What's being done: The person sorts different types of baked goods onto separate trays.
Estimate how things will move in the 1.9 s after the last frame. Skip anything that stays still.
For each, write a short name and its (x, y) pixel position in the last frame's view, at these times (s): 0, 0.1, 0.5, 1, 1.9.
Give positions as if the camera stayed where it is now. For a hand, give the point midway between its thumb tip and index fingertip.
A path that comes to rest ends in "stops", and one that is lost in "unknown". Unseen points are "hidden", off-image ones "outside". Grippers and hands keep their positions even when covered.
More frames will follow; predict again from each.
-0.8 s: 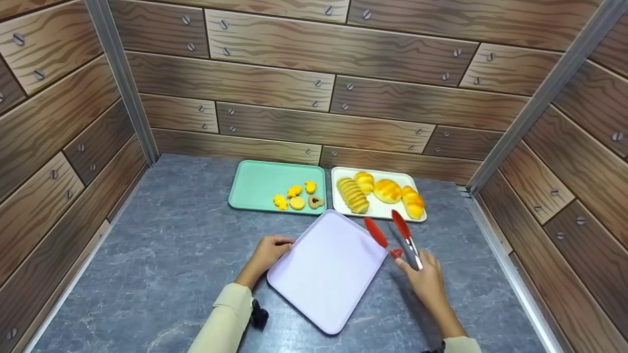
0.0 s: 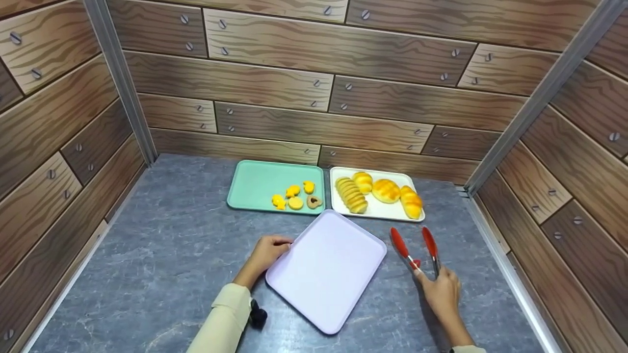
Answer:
left hand: (302, 247) (302, 247) (302, 247) (302, 246) (315, 206)
right hand: (433, 273) (433, 274) (431, 276) (437, 263) (382, 203)

